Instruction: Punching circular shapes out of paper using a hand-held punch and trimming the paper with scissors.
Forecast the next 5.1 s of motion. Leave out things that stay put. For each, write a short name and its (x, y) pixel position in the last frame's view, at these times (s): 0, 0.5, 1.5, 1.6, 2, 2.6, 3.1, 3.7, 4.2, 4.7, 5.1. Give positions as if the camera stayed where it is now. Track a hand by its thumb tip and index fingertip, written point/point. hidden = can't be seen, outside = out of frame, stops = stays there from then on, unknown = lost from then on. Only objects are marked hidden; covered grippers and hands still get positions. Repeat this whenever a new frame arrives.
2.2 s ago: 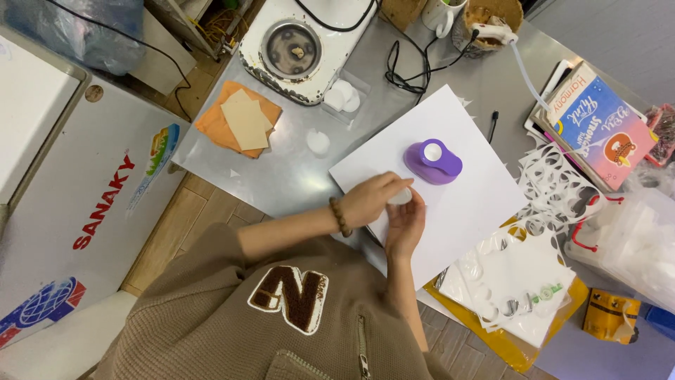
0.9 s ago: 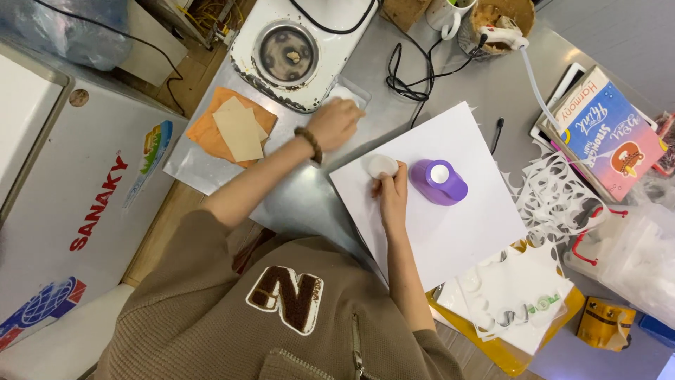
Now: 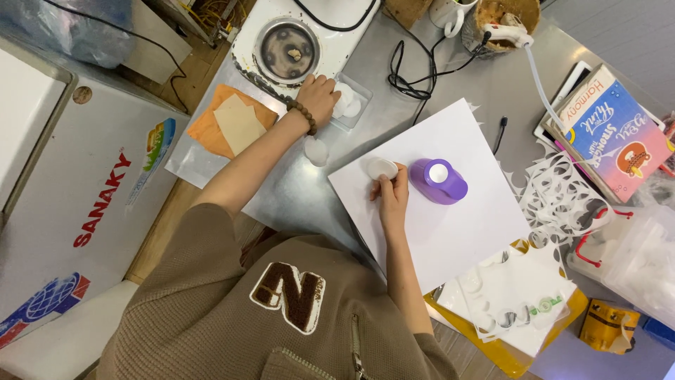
stack of white paper circles: (382, 168) (375, 152) (349, 108) hidden hidden hidden hidden hidden hidden hidden hidden
white paper sheet with punched holes: (514, 291) (514, 291) (514, 291) (514, 291) (514, 291) (514, 291) (514, 291) (514, 291) (532, 268) (555, 279) (577, 272)
left hand: (328, 100)/(335, 95) (324, 106)/(327, 107) (345, 128)/(349, 99) (348, 136)/(350, 96) (350, 108)/(359, 100) (332, 115)/(342, 114) (333, 121)/(331, 117) (329, 118)/(336, 102) (409, 222)/(419, 215) (493, 280)/(507, 258) (515, 252)/(522, 237)
right hand: (384, 175)/(383, 167) (377, 162)/(379, 152) (366, 120)/(360, 96) (371, 154)/(361, 132) (434, 254)/(429, 243) (413, 247)/(406, 234) (414, 248)/(408, 237) (491, 283)/(492, 276) (498, 272)/(509, 290) (512, 285)/(521, 290) (519, 271)/(514, 274)

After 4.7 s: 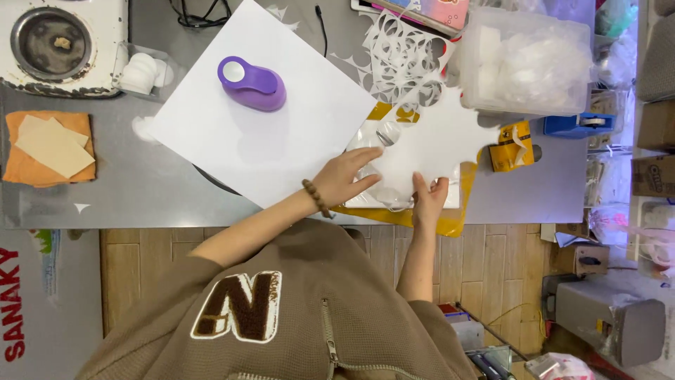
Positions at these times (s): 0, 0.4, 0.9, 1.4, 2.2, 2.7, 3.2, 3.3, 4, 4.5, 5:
white paper sheet with punched holes: (427, 146) (427, 126) (344, 100) (256, 126) (240, 177) (258, 161) (228, 160) (223, 157) (265, 92) (252, 97) (192, 114)
left hand: (376, 179)/(379, 152) (384, 142)/(382, 125) (311, 123)/(299, 126) (239, 133)/(230, 142) (216, 118)/(191, 60) (205, 72)/(222, 65) (185, 92)/(208, 99) (188, 91)/(211, 103) (277, 148)/(278, 168) (246, 115)/(258, 132) (197, 136)/(216, 147)
right hand: (417, 174)/(429, 173) (417, 158)/(418, 163) (352, 145)/(359, 136) (313, 143)/(329, 74) (300, 153)/(307, 133) (308, 141)/(307, 122) (301, 123)/(291, 110) (296, 127)/(290, 112) (312, 114)/(306, 94) (328, 140)/(341, 147) (380, 185)/(395, 163)

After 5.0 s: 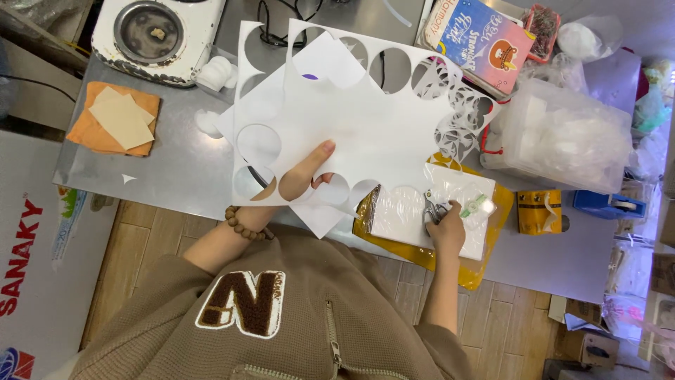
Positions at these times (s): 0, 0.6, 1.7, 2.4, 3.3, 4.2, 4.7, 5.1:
white paper sheet with punched holes: (353, 125) (378, 156) (292, 81) (352, 70) (384, 93) (378, 106) (352, 86) (358, 102)
metal scissors: (435, 211) (511, 248) (416, 201) (409, 169) (439, 163) (458, 140) (474, 148) (472, 161)
left hand: (333, 143)/(341, 156) (344, 164)/(346, 186) (271, 97)/(289, 100) (330, 84)/(342, 109) (358, 101)/(371, 106) (355, 117)/(371, 110) (339, 89)/(347, 105) (345, 101)/(340, 123)
right hand: (434, 221)/(452, 203) (466, 216)/(492, 211) (398, 204)/(406, 192) (393, 191)/(387, 174) (414, 164)/(411, 170) (425, 146)/(422, 142) (443, 159)/(446, 144) (418, 153)/(446, 156)

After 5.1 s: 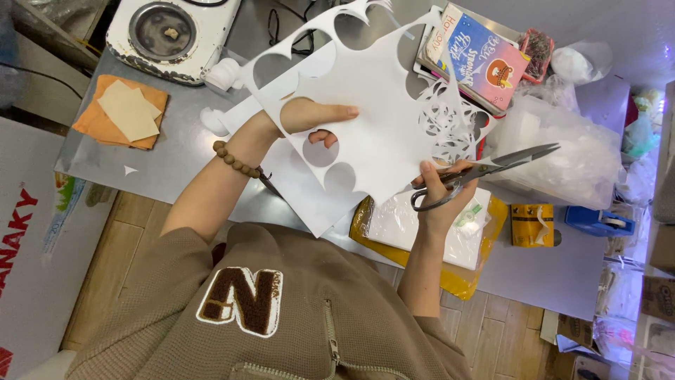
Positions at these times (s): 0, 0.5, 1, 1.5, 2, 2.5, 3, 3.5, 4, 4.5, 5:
white paper sheet with punched holes: (369, 111) (408, 90) (392, 93) (361, 65) (350, 59) (386, 70) (384, 71) (395, 78) (404, 92) (412, 108) (408, 122)
metal scissors: (477, 172) (462, 183) (455, 183) (395, 191) (383, 210) (412, 178) (409, 178) (406, 180) (403, 197) (400, 211) (398, 214)
left hand: (358, 109)/(351, 130) (379, 154)/(387, 136) (386, 129)/(386, 121) (356, 87)/(357, 72) (348, 75)/(344, 75) (379, 101)/(371, 92) (374, 100)/(367, 89) (381, 113)/(376, 104) (385, 131)/(376, 123) (390, 142)/(393, 123) (388, 155)/(394, 136)
right hand: (424, 163)/(451, 167) (429, 159)/(448, 171) (419, 163)/(439, 173) (390, 212)/(377, 180) (371, 228)/(371, 199) (406, 203)/(391, 171) (390, 191)/(387, 184) (389, 182)/(386, 181) (392, 178)/(389, 184) (402, 172)/(396, 168) (403, 168)/(402, 160)

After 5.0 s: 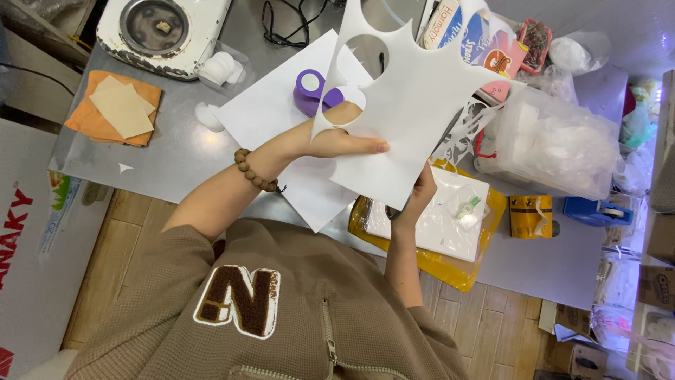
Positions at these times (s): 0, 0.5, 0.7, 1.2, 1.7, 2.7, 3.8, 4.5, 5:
white paper sheet with punched holes: (406, 116) (403, 127) (400, 132) (384, 143) (379, 147) (346, 79) (341, 94) stops
metal scissors: (397, 209) (456, 129) (461, 129) (472, 149) (467, 157) (389, 179) stops
left hand: (386, 150)/(392, 130) (382, 162)/(388, 142) (379, 168)/(389, 149) (363, 172)/(368, 162) (313, 104)/(326, 137) (381, 109)/(376, 139) (375, 117)/(380, 145) (375, 116)/(380, 142) (376, 116)/(386, 140)
right hand: (401, 163)/(400, 154) (410, 160)/(407, 154) (411, 156)/(409, 151) (455, 156)/(455, 135) (420, 156)/(435, 156) (379, 199)/(370, 163) (382, 199)/(373, 169) (383, 202)/(371, 165) (376, 185)/(372, 176)

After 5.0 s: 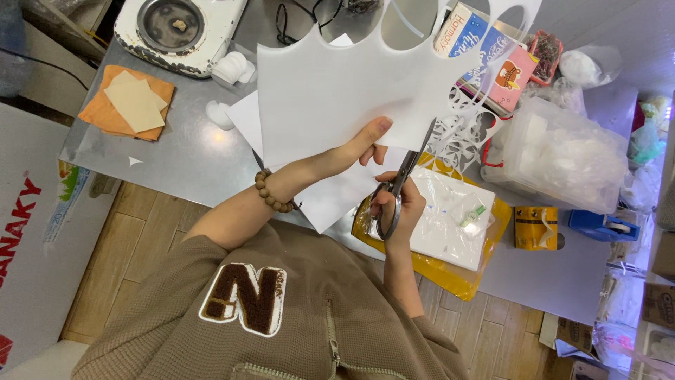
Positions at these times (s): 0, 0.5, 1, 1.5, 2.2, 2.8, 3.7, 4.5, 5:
white paper sheet with punched holes: (351, 97) (360, 106) (368, 119) (363, 97) (389, 126) (411, 126) (395, 71) stops
metal scissors: (401, 179) (403, 189) (407, 196) (440, 174) (456, 176) (460, 179) (394, 191) (396, 189) (401, 186)
left hand: (387, 120)/(395, 145) (392, 136)/(385, 167) (394, 153)/(395, 173) (380, 143)/(379, 155) (356, 170)/(351, 172) (385, 167)/(385, 153) (379, 106)/(377, 93) stops
right hand: (384, 189)/(379, 180) (391, 175)/(391, 173) (403, 167)/(398, 165) (426, 181)/(421, 168) (416, 175)/(442, 171) (416, 173)/(443, 174) (385, 219)/(374, 193) (385, 211)/(377, 189) (390, 210)/(383, 186)

